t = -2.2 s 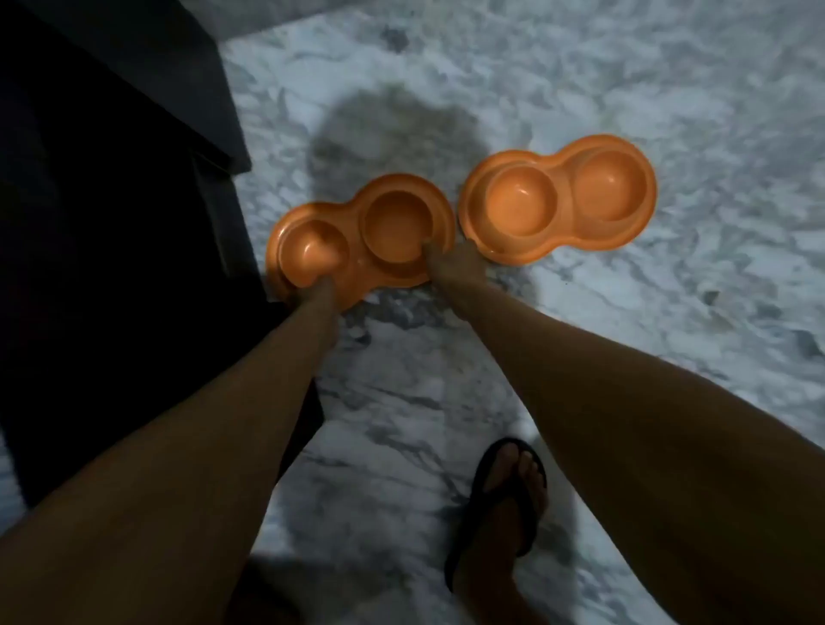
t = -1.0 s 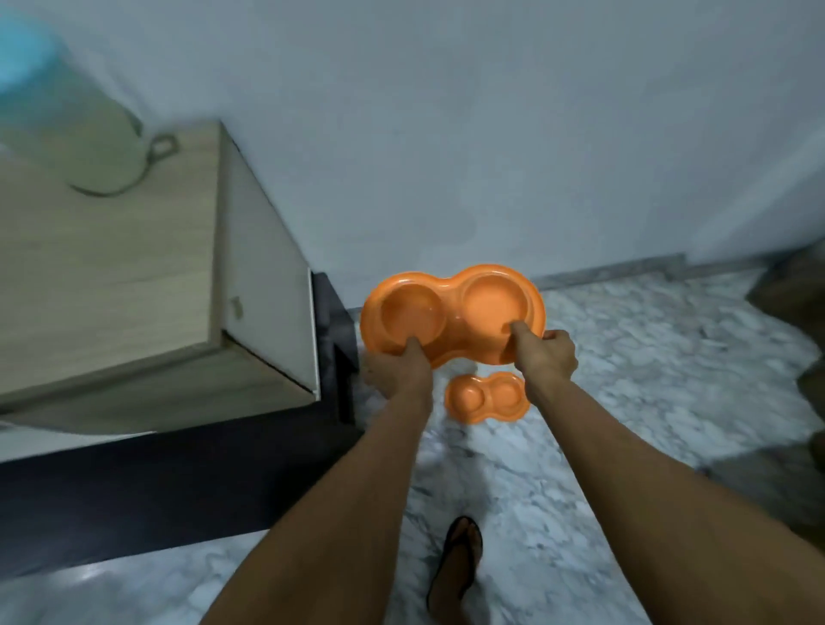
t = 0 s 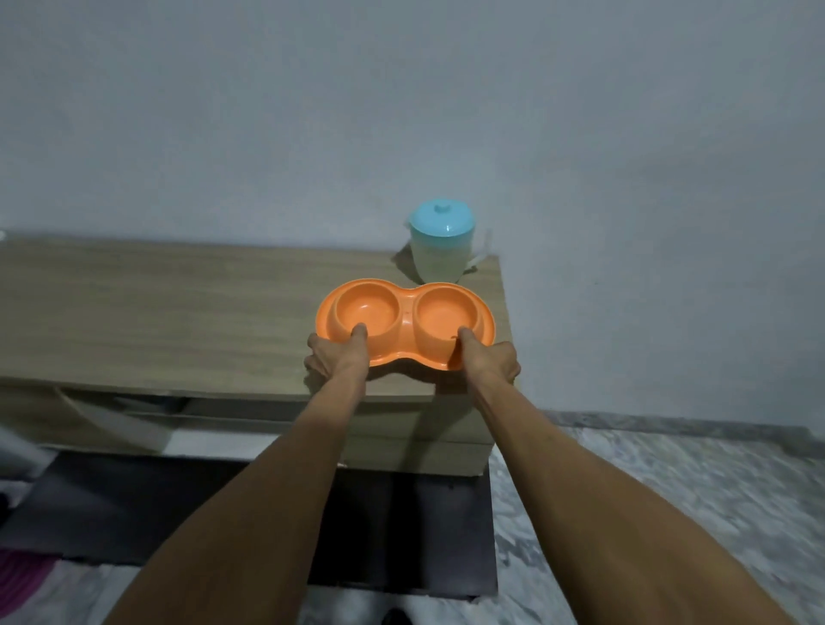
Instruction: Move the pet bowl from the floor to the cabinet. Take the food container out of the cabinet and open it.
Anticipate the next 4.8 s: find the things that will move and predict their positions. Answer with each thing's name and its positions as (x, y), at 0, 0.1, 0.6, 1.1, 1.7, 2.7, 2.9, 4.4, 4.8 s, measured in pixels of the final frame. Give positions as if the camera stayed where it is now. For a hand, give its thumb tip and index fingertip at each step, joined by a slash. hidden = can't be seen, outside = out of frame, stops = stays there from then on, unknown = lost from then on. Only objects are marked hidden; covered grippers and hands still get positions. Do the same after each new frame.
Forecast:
orange double pet bowl: (405, 322) (388, 320) (368, 315) stops
clear plastic food container: hidden hidden hidden hidden (54, 409) (144, 409) (156, 409) (151, 312) (211, 300)
clear container lid with label: hidden hidden hidden hidden hidden hidden (163, 405) (160, 293) (220, 286)
left hand: (362, 323)/(319, 336) (343, 318)/(305, 334) (327, 310)/(301, 327) (300, 311)/(277, 332) (42, 426)/(54, 437) unknown
right hand: (465, 325)/(485, 346) (440, 319)/(462, 340) (411, 308)/(433, 329) (402, 317)/(433, 333) (169, 420)/(187, 423) unknown

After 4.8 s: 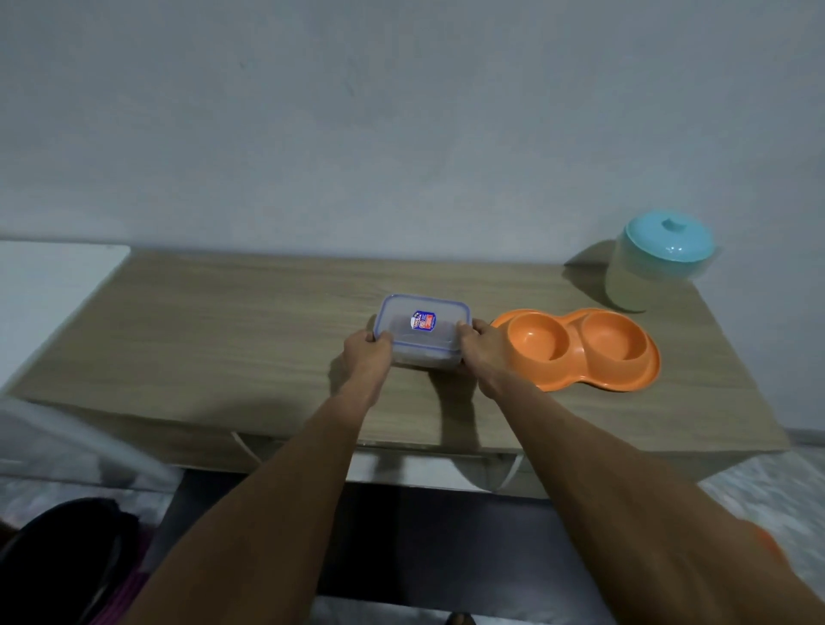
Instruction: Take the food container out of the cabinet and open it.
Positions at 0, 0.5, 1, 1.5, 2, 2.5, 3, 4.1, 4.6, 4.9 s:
clear container lid with label: (423, 322) (424, 326) (428, 330) (426, 328) (425, 327) (426, 327) (423, 328) (421, 326) (418, 307) (427, 266)
left hand: (386, 331)/(384, 353) (379, 309)/(379, 343) (376, 292)/(377, 315) (377, 291)/(379, 320) (402, 325)/(358, 336) (413, 326)/(392, 336) (411, 326)/(397, 340) (396, 326)/(393, 326) (367, 318)/(391, 334) (388, 330)/(388, 332)
right hand: (458, 322)/(452, 328) (471, 315)/(463, 328) (478, 303)/(471, 322) (481, 303)/(470, 321) (423, 285)/(431, 298) (414, 286)/(426, 300) (415, 282)/(426, 302) (455, 302)/(470, 322) (453, 293)/(455, 290) (461, 263)/(463, 258)

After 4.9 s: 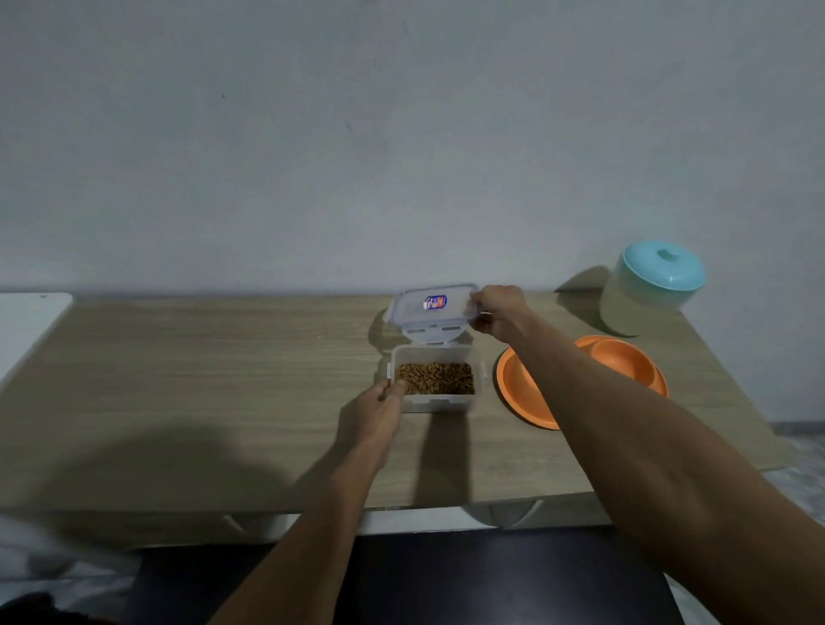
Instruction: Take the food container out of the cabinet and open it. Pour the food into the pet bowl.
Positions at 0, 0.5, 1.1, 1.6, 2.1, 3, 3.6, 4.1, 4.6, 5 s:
clear plastic food container: (436, 378) (435, 378) (435, 378) (441, 373) (570, 334) (617, 339) (615, 340) (618, 341) (624, 337) (558, 298)
clear container lid with label: (434, 305) (432, 319) (424, 322) stops
left hand: (402, 379)/(398, 379) (398, 382)/(393, 381) (400, 378)/(399, 385) (392, 367)/(403, 396) (526, 392)/(498, 379) (539, 414)/(510, 374) stops
right hand: (470, 301)/(474, 296) (464, 319)/(464, 321) (465, 336)/(478, 356) (475, 361)/(478, 364) (594, 319)/(624, 330) (617, 336)/(647, 335) (608, 340)/(645, 339) (616, 339)/(649, 340) (664, 331)/(677, 343) (595, 291)/(598, 303)

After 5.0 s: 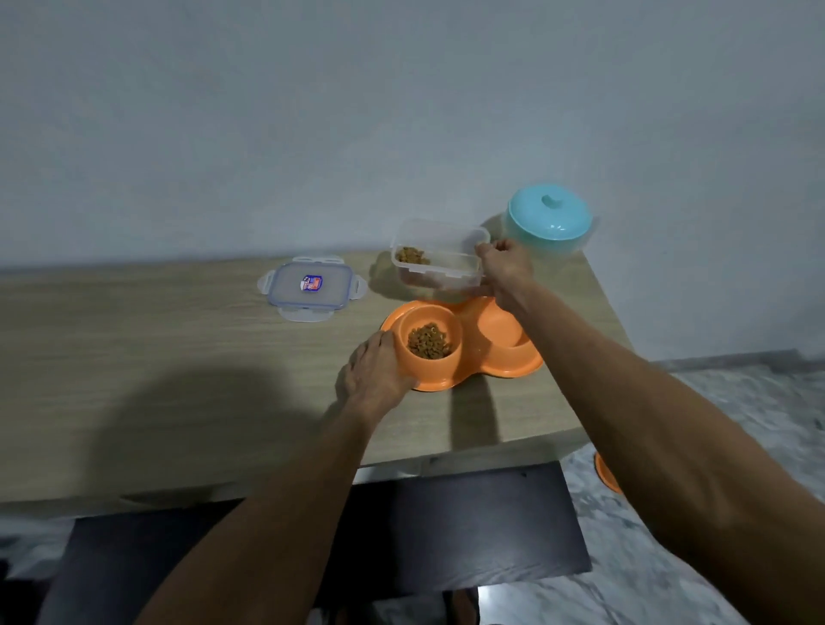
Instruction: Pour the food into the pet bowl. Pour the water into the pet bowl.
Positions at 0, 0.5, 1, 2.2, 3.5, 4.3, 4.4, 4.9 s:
clear plastic food container: (440, 254) (415, 270) stops
water pitcher with blue lid: (545, 229) (545, 229) (545, 229) (542, 233) (583, 265) stops
left hand: (418, 381)/(395, 338) (423, 384)/(394, 340) (425, 382)/(394, 329) (513, 342)/(471, 303) stops
right hand: (477, 244)/(483, 257) (450, 249)/(447, 253) (465, 251)/(471, 257) (578, 211)/(580, 222) (621, 218)/(641, 231) stops

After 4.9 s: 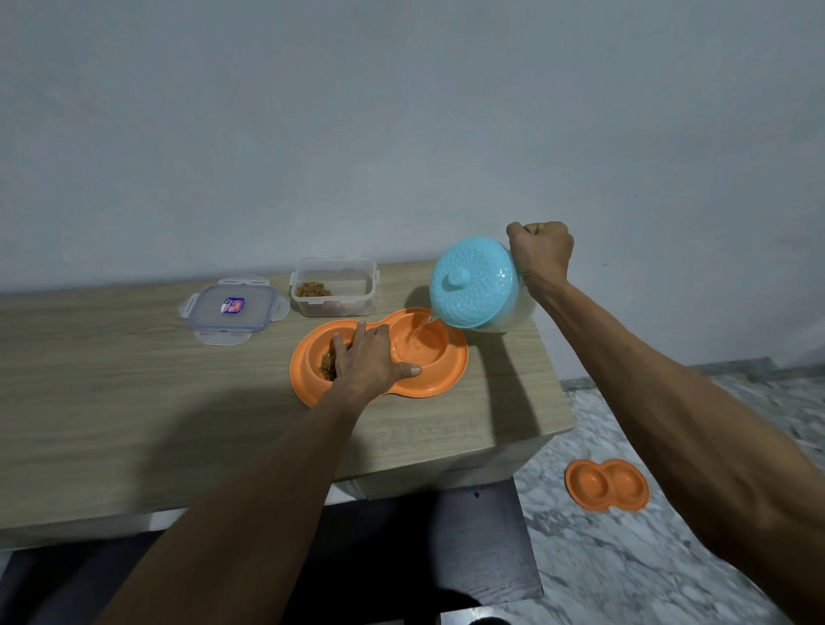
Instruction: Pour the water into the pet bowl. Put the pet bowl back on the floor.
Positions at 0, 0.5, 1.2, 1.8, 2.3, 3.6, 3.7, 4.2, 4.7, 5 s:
orange double pet bowl: (380, 357) (380, 357) (380, 357) (380, 357) (380, 357) (380, 365) (382, 371) (476, 415) (741, 516) (785, 535)
water pitcher with blue lid: (481, 285) (481, 285) (482, 285) (473, 264) (449, 251) (442, 250) stops
left hand: (421, 364)/(387, 323) (421, 364)/(387, 323) (421, 364)/(389, 323) (421, 363)/(387, 322) (421, 362)/(384, 323) (330, 375)/(314, 386) (331, 379)/(316, 390) (418, 410)/(394, 414) (670, 497)/(622, 483) (724, 522)/(671, 511)
right hand: (517, 234)/(530, 251) (516, 234)/(529, 252) (517, 233)/(532, 248) (515, 235)/(526, 241) (488, 236)/(497, 241) (438, 347)/(461, 358) (443, 353)/(465, 365) (569, 425)/(586, 436) outside outside

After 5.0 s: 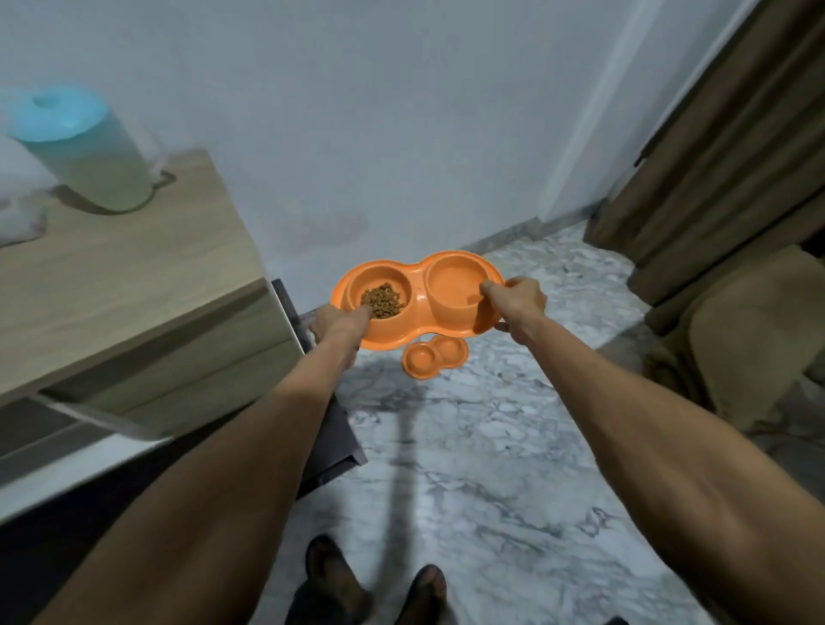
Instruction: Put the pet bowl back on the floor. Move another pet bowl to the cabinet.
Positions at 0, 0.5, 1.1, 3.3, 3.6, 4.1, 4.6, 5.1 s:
orange double pet bowl: (418, 299) (410, 288) (385, 351) (386, 376) stops
orange double pet bowl: (434, 356) (434, 356) (434, 356) (445, 347) (444, 348) (451, 331) (449, 268) (390, 251)
left hand: (371, 305)/(352, 317) (375, 300)/(369, 309) (364, 364)/(352, 373) unknown
right hand: (482, 283)/(497, 290) (452, 280)/(464, 282) (409, 339)/(417, 343) (459, 342)/(466, 341) (468, 343)/(478, 345) (478, 322)/(486, 326) (492, 249)/(501, 252) (451, 224)/(467, 231)

